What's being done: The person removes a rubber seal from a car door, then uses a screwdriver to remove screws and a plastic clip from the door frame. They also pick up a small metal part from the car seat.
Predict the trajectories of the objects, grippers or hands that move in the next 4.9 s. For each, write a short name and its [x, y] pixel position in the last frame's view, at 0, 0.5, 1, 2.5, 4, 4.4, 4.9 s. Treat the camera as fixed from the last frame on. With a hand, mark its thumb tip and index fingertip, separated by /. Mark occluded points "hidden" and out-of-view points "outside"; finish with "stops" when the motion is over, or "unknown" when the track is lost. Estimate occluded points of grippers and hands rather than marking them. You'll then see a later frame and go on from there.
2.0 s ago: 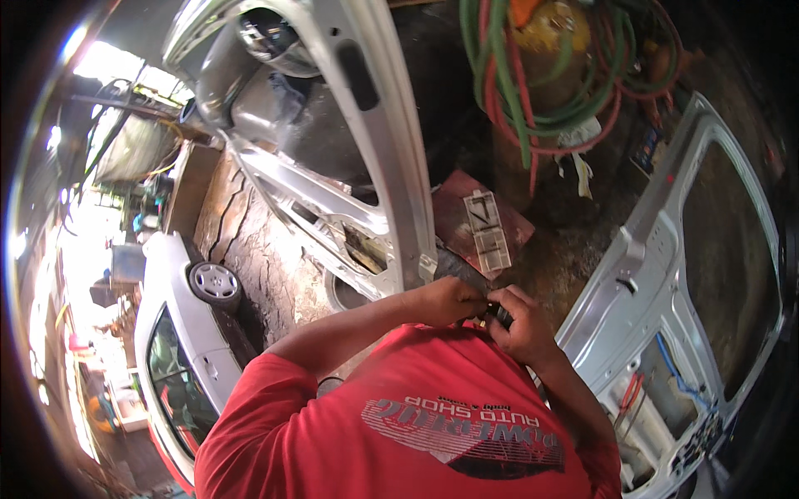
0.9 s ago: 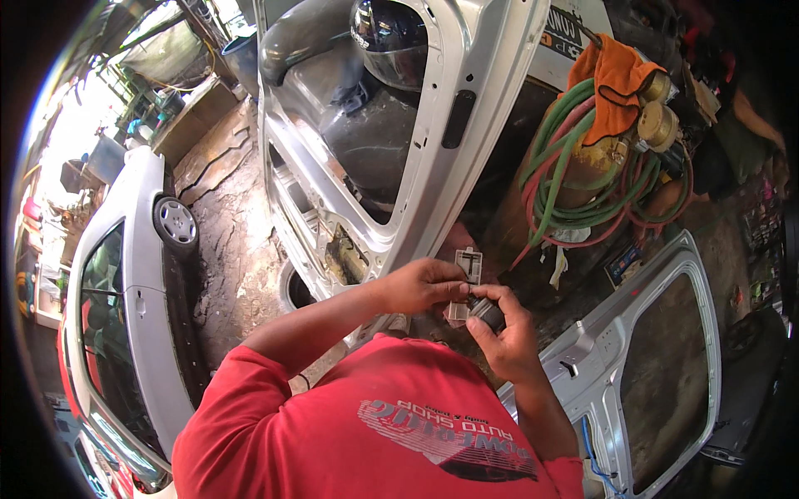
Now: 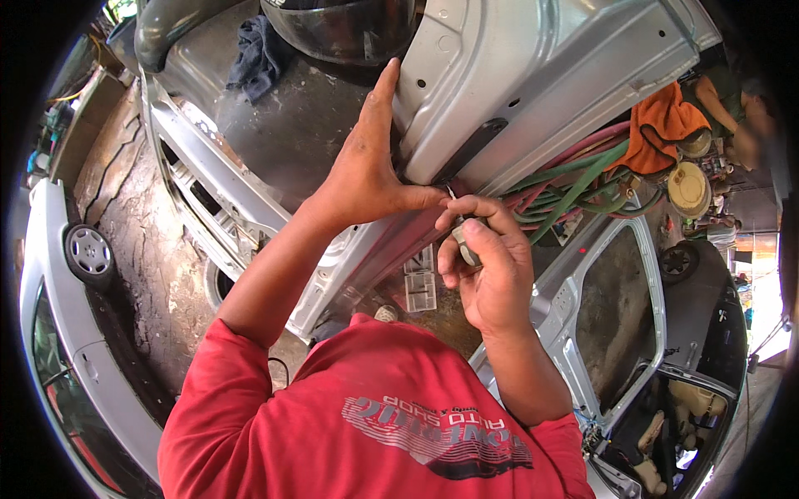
stubby black and grey screwdriver: [467, 237] [472, 239] [468, 237] [476, 222] [486, 230] [419, 244] [415, 220]
black oblong plastic clip: [472, 150] [472, 150] [472, 150] [404, 196] [429, 222] [443, 212] [423, 192]
right hand: [470, 223]/[457, 205] [504, 203]/[476, 221] [450, 217]/[462, 238] [495, 211]/[464, 217] [473, 234]/[492, 208] [410, 222]/[407, 209] [394, 219]/[413, 193]

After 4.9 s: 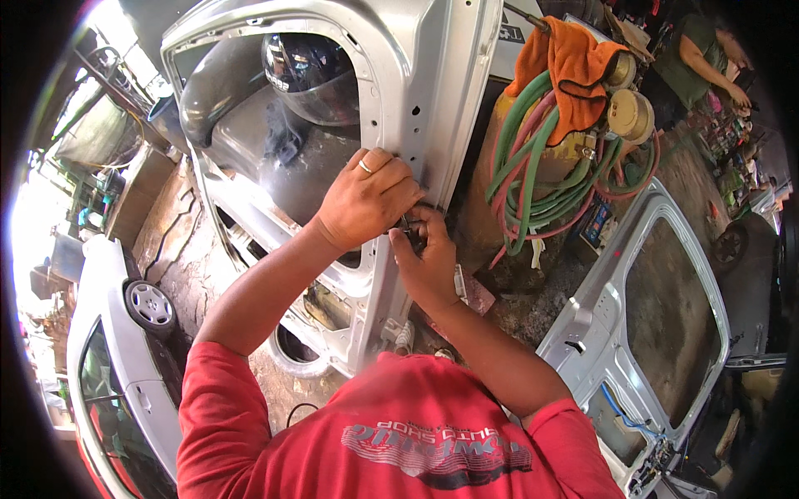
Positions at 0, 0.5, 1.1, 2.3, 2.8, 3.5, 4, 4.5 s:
stubby black and grey screwdriver: [413, 233] [417, 219] [409, 200] [409, 190] [417, 201] [417, 199] [408, 188] [412, 196]
black oblong plastic clip: [395, 198] [380, 189] [388, 169] [402, 150] stops
left hand: [409, 202]/[408, 191] [360, 210]/[360, 206] [391, 165]/[382, 152] [406, 156]/[390, 137] [404, 157]/[389, 134] [405, 156]/[387, 132] [406, 157]/[392, 137] [405, 158]/[390, 140]
right hand: [394, 234]/[409, 213] [403, 221]/[406, 212] [409, 196]/[418, 190] [408, 192]/[416, 184] [412, 200]/[417, 190] stops

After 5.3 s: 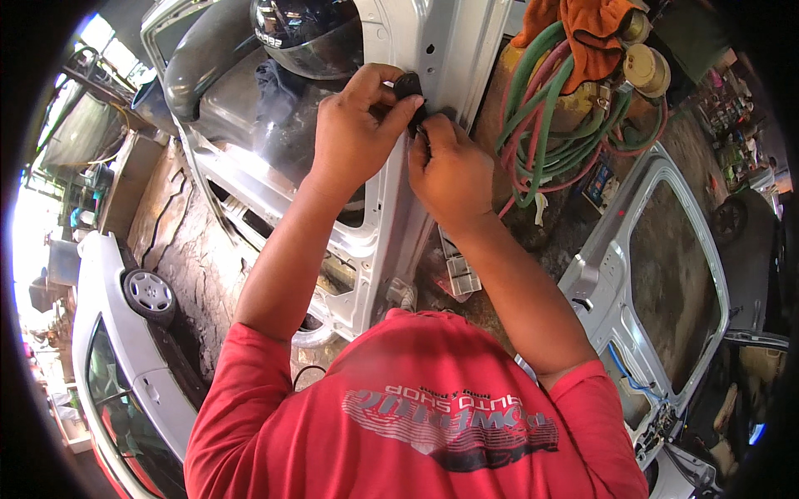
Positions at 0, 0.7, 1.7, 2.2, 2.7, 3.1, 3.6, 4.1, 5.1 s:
stubby black and grey screwdriver: [421, 140] [455, 192] hidden hidden [433, 413] [429, 479] outside outside outside
black oblong plastic clip: [411, 96] [410, 157] [354, 331] [324, 354] [325, 379] [402, 443] outside outside outside
left hand: [414, 101]/[396, 81] [411, 151]/[401, 141] [346, 321]/[342, 318] [306, 346]/[312, 339] [314, 363]/[321, 362] [405, 432]/[414, 429] outside outside outside
right hand: [420, 147]/[425, 132] [438, 191]/[440, 182] [457, 265]/[457, 265] [470, 265]/[470, 265] [433, 396]/[430, 394] [437, 470]/[437, 464] outside outside outside

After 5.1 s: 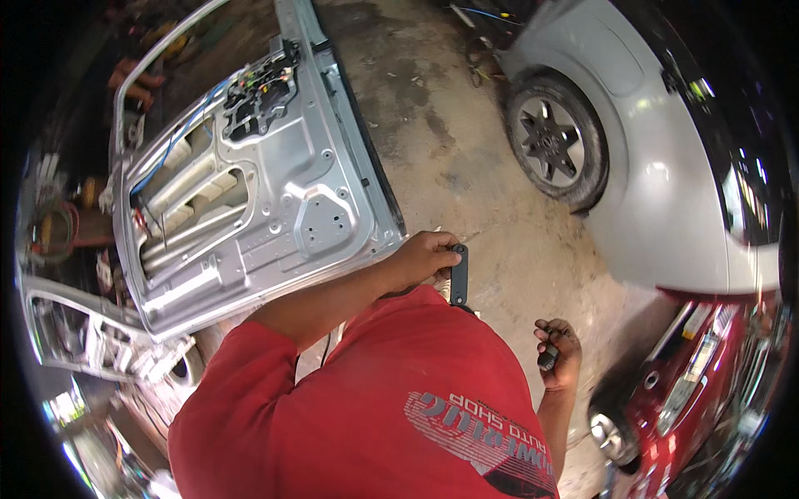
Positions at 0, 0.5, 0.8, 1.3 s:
stubby black and grey screwdriver: [548, 354] [582, 137] [570, 72] outside
black oblong plastic clip: [458, 274] [491, 133] [441, 53] outside
left hand: [457, 254]/[460, 255] [480, 122]/[479, 123] [431, 44]/[430, 46] outside
right hand: [552, 336]/[551, 325] [569, 111]/[563, 118] [554, 57]/[547, 60] outside

